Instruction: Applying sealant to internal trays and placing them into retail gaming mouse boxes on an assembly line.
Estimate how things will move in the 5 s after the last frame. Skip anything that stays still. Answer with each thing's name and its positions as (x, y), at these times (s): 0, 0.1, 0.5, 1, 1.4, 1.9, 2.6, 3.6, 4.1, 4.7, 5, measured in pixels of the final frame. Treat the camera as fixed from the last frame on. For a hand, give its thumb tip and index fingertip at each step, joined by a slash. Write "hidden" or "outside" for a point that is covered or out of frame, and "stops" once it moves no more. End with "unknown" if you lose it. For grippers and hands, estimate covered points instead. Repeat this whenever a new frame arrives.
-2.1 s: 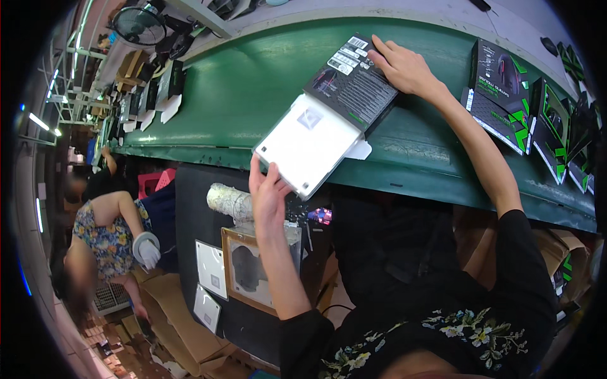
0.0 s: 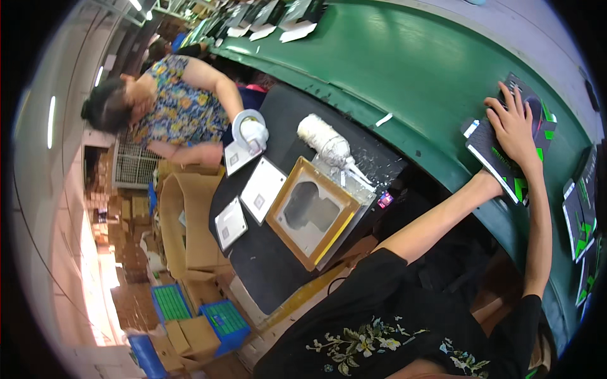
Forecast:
black and green gaming mouse box: (512, 142) (513, 145) (527, 147) (546, 152) (549, 168) (557, 203) stops
left hand: (503, 144)/(521, 136) (500, 204)/(506, 186) (371, 249)/(373, 243) (373, 238)/(376, 235) (369, 238)/(371, 234) (364, 202)/(359, 192) (367, 197)/(360, 185) (370, 195)/(361, 184) (376, 210)/(366, 198) (376, 206)/(366, 196) (379, 194)/(362, 182)
right hand: (491, 112)/(491, 101) (498, 115)/(498, 106) (512, 103)/(514, 99) (530, 107)/(536, 102) (531, 126)/(533, 124) (505, 152)/(509, 130) (492, 212)/(496, 204) (490, 211)/(495, 203) (491, 212)/(495, 200) (474, 280)/(476, 270) (516, 207)/(523, 193)

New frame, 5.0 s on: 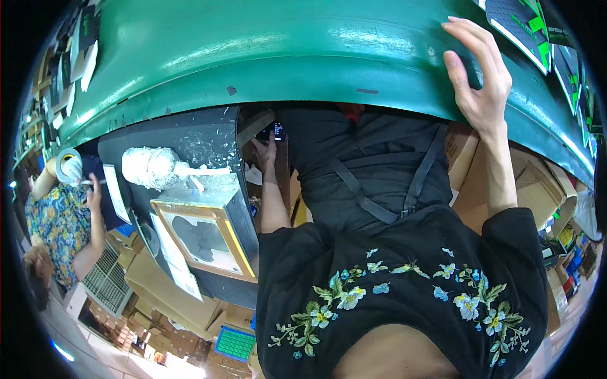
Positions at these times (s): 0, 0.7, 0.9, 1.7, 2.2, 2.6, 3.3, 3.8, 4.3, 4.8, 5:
right hand: (447, 50)/(447, 25) (437, 48)/(435, 30) (438, 49)/(438, 30) unknown

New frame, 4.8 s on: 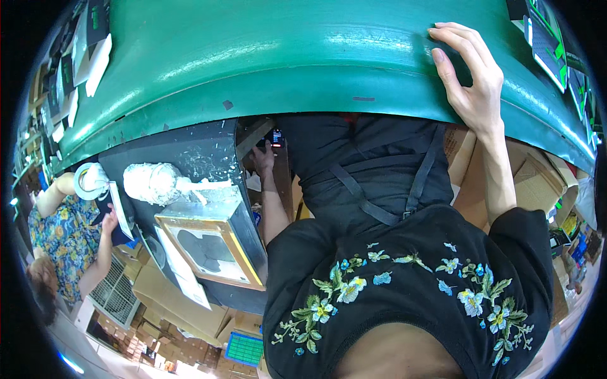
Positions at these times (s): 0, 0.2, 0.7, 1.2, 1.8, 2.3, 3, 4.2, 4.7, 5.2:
left hand: (267, 140)/(250, 143) (266, 139)/(251, 142) (264, 140)/(247, 138) (265, 141)/(249, 143) (269, 142)/(251, 144) (271, 144)/(255, 145) (271, 140)/(257, 142) (275, 139)/(256, 138) (276, 143)/(256, 143) (285, 152)/(264, 147)

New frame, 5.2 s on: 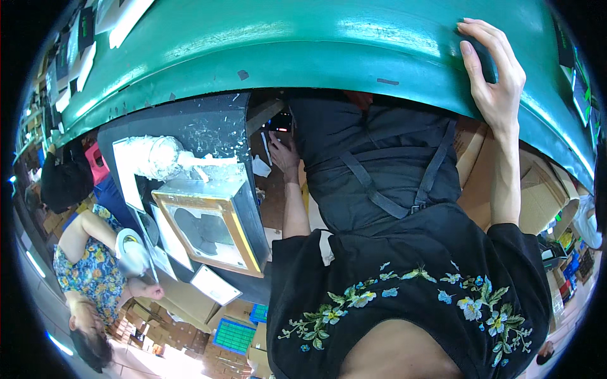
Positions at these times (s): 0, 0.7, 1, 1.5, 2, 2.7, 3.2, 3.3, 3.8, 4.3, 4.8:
tape-wrapped glue bottle: (158, 158) (158, 158) (158, 158) (158, 158) (155, 150) (111, 275) (133, 242) (142, 257) (107, 208) (122, 149) (161, 152)
white plastic inner tray: (215, 285) (215, 285) (215, 285) (217, 283) (206, 278) (204, 243) (209, 246) (206, 245) (207, 236) (208, 242) (202, 247)
black and green gaming mouse box: hidden hidden (91, 41) (91, 41) (91, 41) (91, 41) (91, 41) (91, 41) (91, 41) (91, 41) outside
left hand: (294, 134)/(272, 128) (326, 213)/(327, 217) (222, 269)/(218, 270) (232, 284)/(230, 271) (225, 311)/(218, 303) (210, 252)/(212, 244) (211, 252)/(212, 244) (210, 253)/(211, 245) (211, 252)/(207, 240) (217, 274)/(203, 264) (202, 283)/(180, 266)
right hand: (466, 43)/(463, 27) (388, 60)/(375, 50) (394, 53)/(382, 46) (390, 64)/(375, 59) (152, 173)/(146, 117) (105, 271)/(92, 238) (156, 250)/(133, 233) (157, 259)/(131, 243) (133, 207)/(112, 189) (120, 171)/(128, 142) unknown

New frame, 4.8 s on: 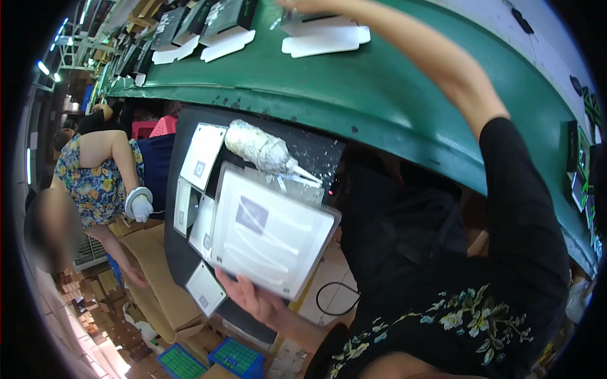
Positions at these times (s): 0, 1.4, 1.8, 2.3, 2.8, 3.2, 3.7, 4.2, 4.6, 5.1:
tape-wrapped glue bottle: (260, 149) (260, 149) (260, 149) (260, 149) (260, 149) (260, 149) (260, 149) (255, 158) (258, 148) (202, 206)
white plastic inner tray: (272, 232) (475, 139) (507, 101) (522, 93) (502, 86) hidden hidden hidden hidden hidden
black and green gaming mouse box: (321, 19) (500, 84) (502, 81) (495, 108) (490, 116) (497, 117) (546, 148) stops
white plastic inner tray: (202, 154) (202, 154) (202, 154) (202, 154) (202, 154) (202, 154) (202, 154) (189, 169) (198, 246) (270, 238)
left hand: (245, 268)/(220, 247) (426, 130)/(408, 101) (498, 97)/(487, 71) (509, 138)/(521, 103) (516, 140)/(529, 110) (476, 98)/(495, 81) (196, 139)/(206, 120) (180, 151)/(180, 140) (180, 275)/(173, 268) (240, 265)/(247, 259)
right hand: outside (539, 67)/(530, 50) (534, 61)/(528, 47) (557, 58)/(523, 60) (524, 59)/(539, 39) (477, 88)/(471, 69) (481, 67)/(474, 50) (249, 179)/(268, 138) (254, 159)/(257, 126) (203, 235)/(184, 190)

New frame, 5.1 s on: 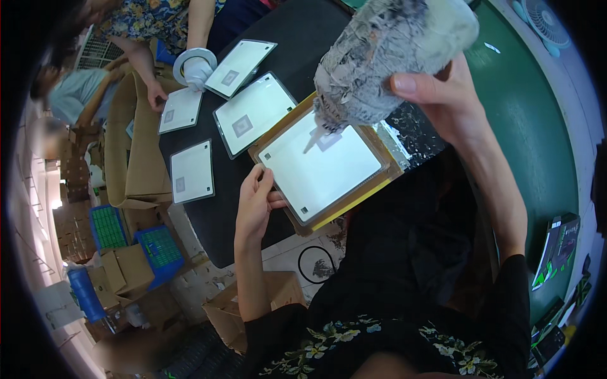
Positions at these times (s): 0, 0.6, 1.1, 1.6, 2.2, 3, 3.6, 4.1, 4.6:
tape-wrapped glue bottle: (389, 59) (349, 77) (373, 64) (406, 54) (360, 80) stops
white plastic inner tray: (320, 163) (321, 167) (321, 162) (315, 159) (325, 159) (499, 157) (536, 156) (533, 154) hidden
black and green gaming mouse box: outside outside outside outside (441, 4) (540, 152) (555, 160) (532, 180) (538, 175)
left hand: (270, 169)/(279, 169) (270, 167)/(277, 161) (271, 167)/(276, 159) (274, 176)/(267, 152) (296, 191)/(269, 154) (484, 150)/(475, 122) (540, 161)/(542, 146) (515, 198)/(535, 185) (525, 201)/(541, 187)
right hand: (400, 81)/(374, 28) (339, 107)/(331, 64) (362, 92)/(352, 34) (404, 49)/(390, 32) (447, 8)/outside (553, 154)/(561, 152) (573, 162)/(566, 153) (577, 159)/(558, 146) (549, 151)/(566, 142)

